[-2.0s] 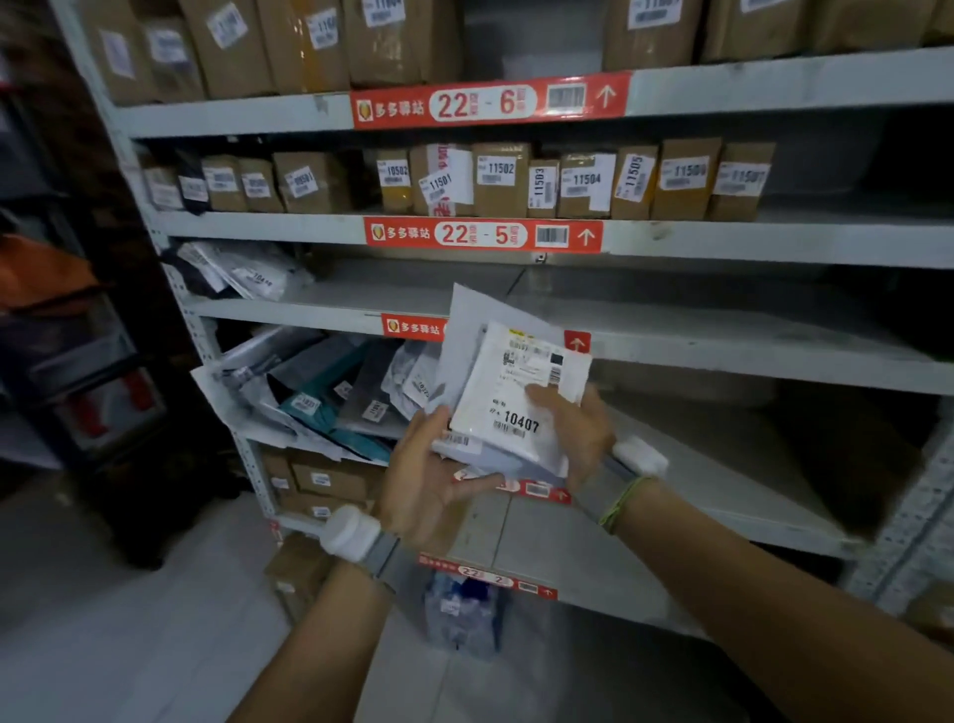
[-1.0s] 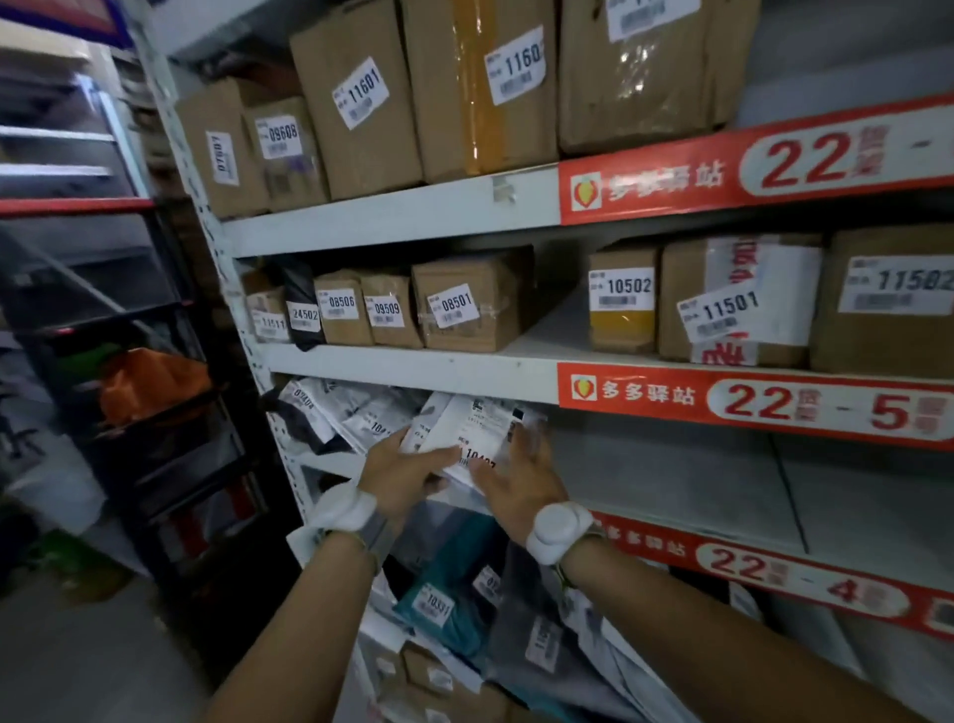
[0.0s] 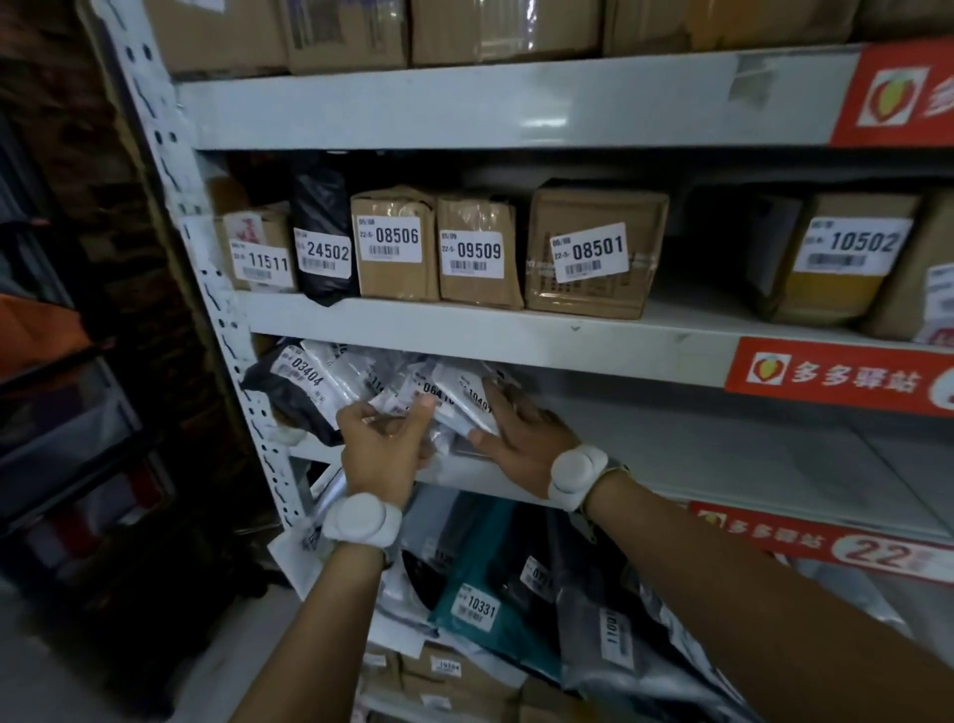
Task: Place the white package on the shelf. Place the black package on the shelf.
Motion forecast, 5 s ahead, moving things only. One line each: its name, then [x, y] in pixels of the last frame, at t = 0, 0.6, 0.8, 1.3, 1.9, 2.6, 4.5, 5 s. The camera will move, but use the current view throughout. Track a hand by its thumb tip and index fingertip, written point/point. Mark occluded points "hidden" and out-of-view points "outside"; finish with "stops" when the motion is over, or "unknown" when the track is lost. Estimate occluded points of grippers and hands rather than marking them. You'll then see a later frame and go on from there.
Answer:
white mailer packages labeled 10407: [455, 397] [533, 406] stops
left hand: [429, 396]/[384, 406] [596, 524]/[532, 509] [720, 649]/[644, 623] outside outside outside outside outside
right hand: [470, 430]/[488, 376] [641, 519]/[623, 446] [756, 610]/[722, 549] outside outside outside outside outside

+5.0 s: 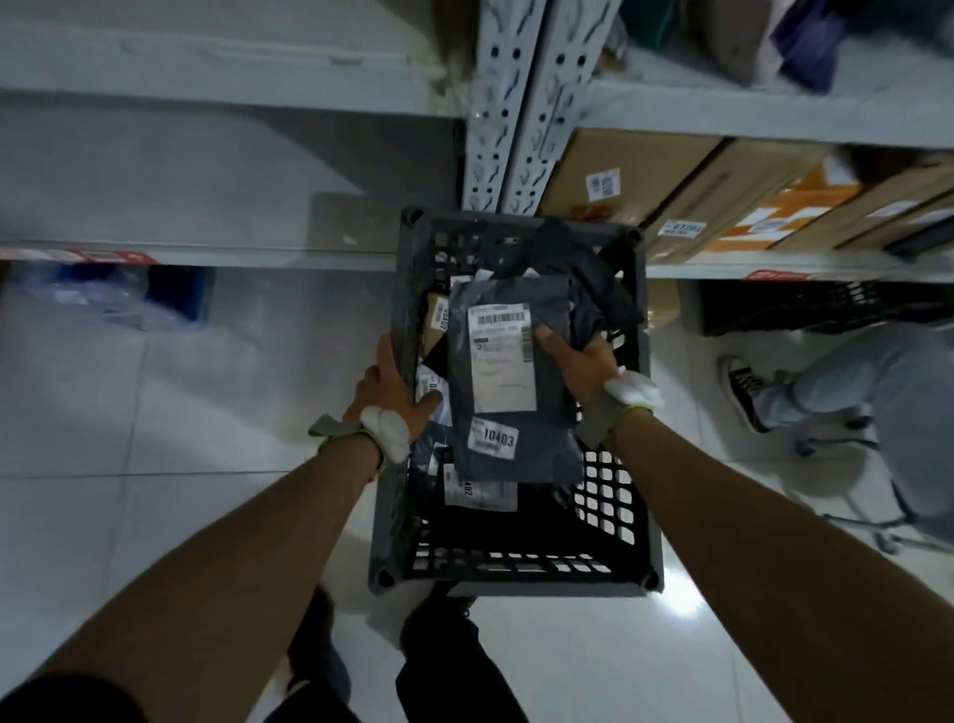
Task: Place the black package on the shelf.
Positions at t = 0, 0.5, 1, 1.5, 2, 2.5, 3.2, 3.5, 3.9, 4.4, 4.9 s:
dark gray mailer labeled 10403: [511, 380] [385, 401] [54, 421] hidden hidden hidden hidden hidden hidden hidden hidden
black mailer labeled 06404: [578, 276] [417, 37] hidden hidden hidden hidden hidden hidden hidden hidden hidden
left hand: [436, 387]/[374, 334] [242, 289]/[282, 312] unknown
right hand: [531, 328]/[546, 331] [345, 228]/[456, 225] outside unknown

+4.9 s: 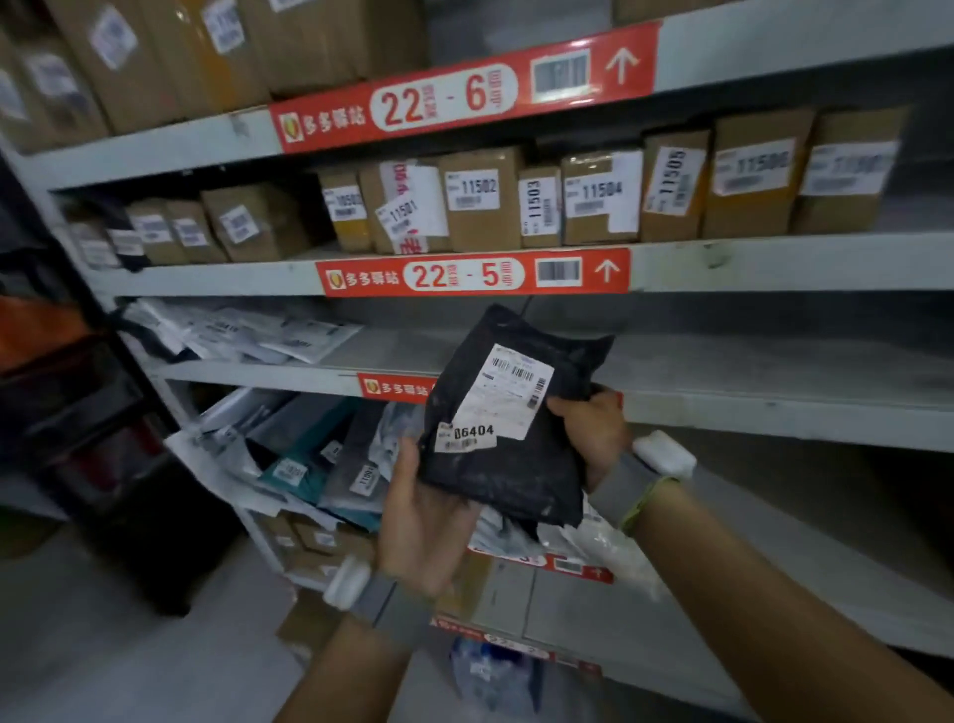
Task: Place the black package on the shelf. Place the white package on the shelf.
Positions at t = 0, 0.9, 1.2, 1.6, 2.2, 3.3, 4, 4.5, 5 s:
black mailer labeled 06404: [510, 414] [345, 338] [326, 335] [322, 333] [293, 331] [288, 334] [296, 324] stops
left hand: [425, 427]/[465, 415] [308, 336]/[319, 339] [272, 356]/[269, 353] [260, 351]/[254, 350] [227, 331]/[233, 332] [240, 342]/[229, 357] [339, 466]/[340, 451] [567, 657]/[563, 566] [802, 715]/[790, 627]
right hand: [539, 398]/[555, 389] [317, 340]/[344, 330] [306, 325]/[335, 317] [301, 332]/[331, 316] [251, 349]/[298, 310] [281, 335]/[293, 316] [353, 442]/[386, 418] [635, 675]/[643, 596] outside

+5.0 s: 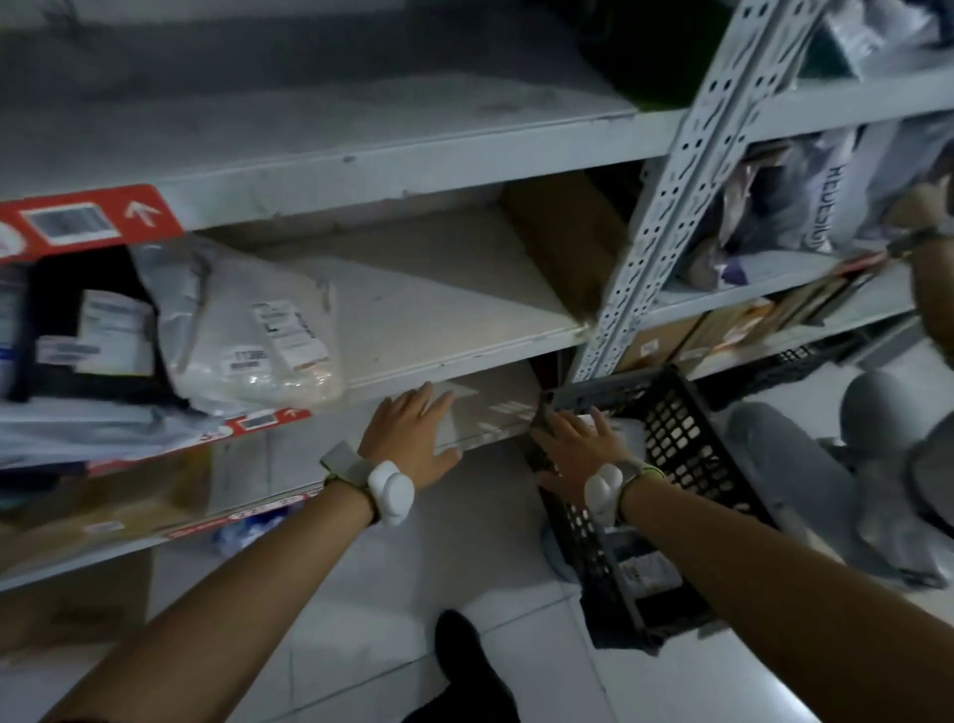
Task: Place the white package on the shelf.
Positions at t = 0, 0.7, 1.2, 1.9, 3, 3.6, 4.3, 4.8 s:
white mailer labeled 01421: hidden [634, 440] [634, 440] [606, 441] [669, 407] hidden hidden outside
left hand: [461, 446]/[450, 383] [626, 470]/[580, 434] [600, 473]/[568, 443] [596, 473]/[572, 445] [598, 417]/[578, 382] unknown
right hand: [536, 469]/[533, 419] [671, 503]/[662, 469] [634, 478]/[642, 453] [605, 437]/[613, 450] [709, 379]/[748, 205] unknown

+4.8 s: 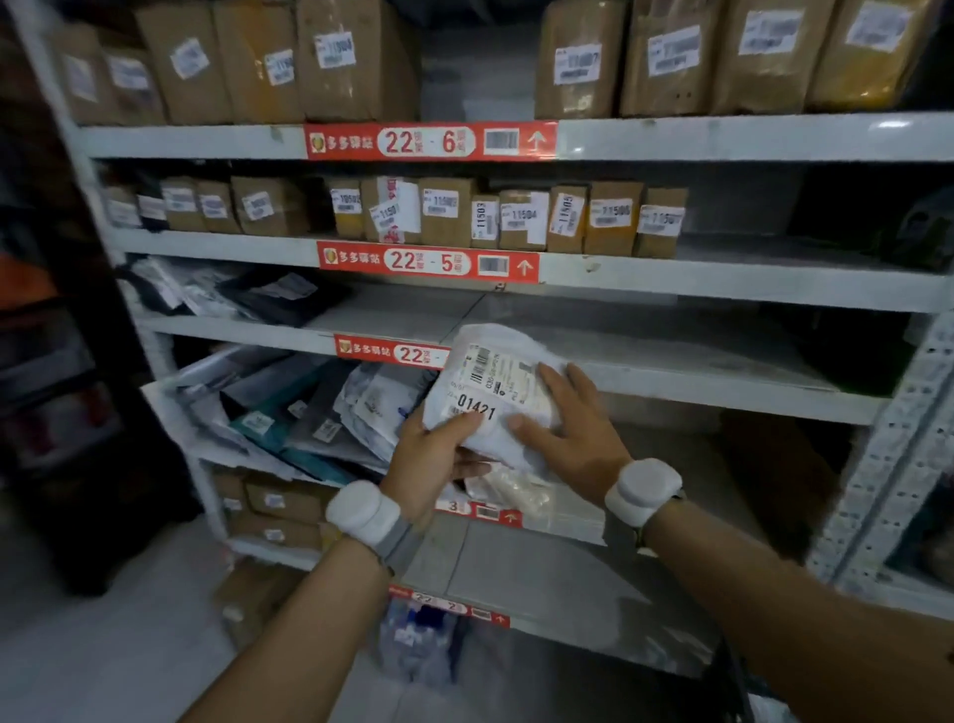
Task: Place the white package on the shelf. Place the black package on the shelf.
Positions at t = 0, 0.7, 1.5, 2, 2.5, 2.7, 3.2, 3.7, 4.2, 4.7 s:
white mailer labeled 01421: [495, 395] [358, 320] [283, 300] [286, 303] [285, 300] [299, 301] stops
left hand: [478, 417]/[480, 404] [334, 322]/[338, 321] [242, 280]/[255, 307] [246, 292]/[228, 290] [262, 320]/[254, 316] [292, 341]/[285, 338] [379, 408]/[381, 393] [446, 478]/[445, 434] [570, 695]/[560, 621] outside/[750, 670]
right hand: [510, 415]/[540, 363] [369, 335]/[382, 317] [289, 301]/[319, 293] [300, 308]/[324, 295] [299, 309]/[323, 296] [319, 321]/[343, 307] [397, 398]/[406, 377] [513, 481]/[523, 442] [765, 688]/[763, 640] outside

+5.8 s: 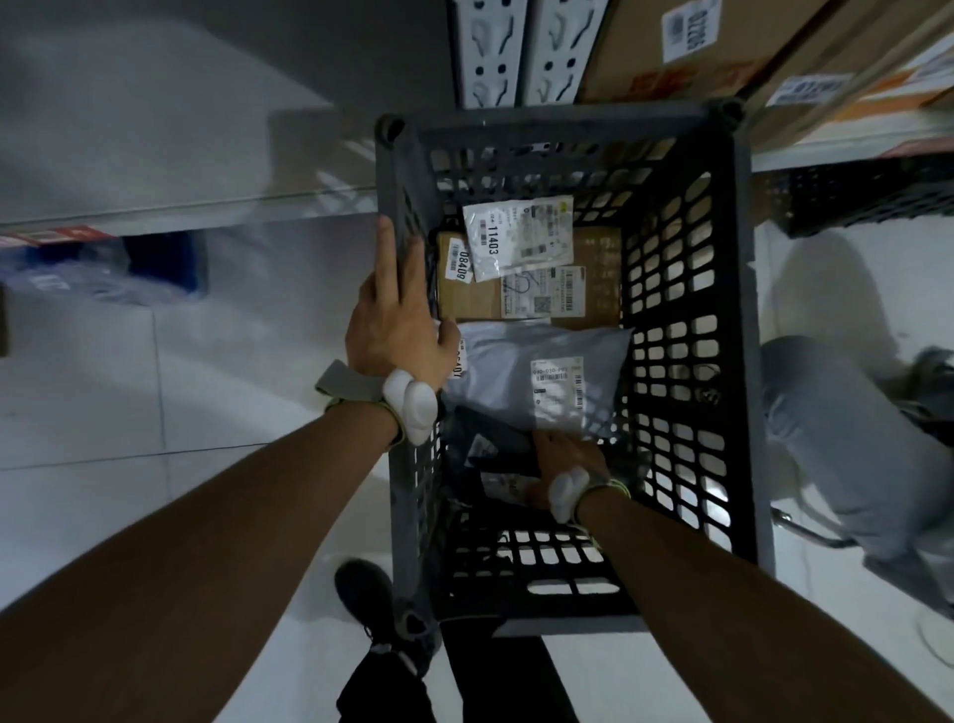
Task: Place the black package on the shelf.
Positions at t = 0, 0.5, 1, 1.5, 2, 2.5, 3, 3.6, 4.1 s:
black mailer packages labeled 09402 and 03405: [519, 480] [534, 463] hidden hidden hidden hidden hidden hidden hidden
right hand: [534, 474]/[539, 430] [532, 442]/[552, 384] unknown

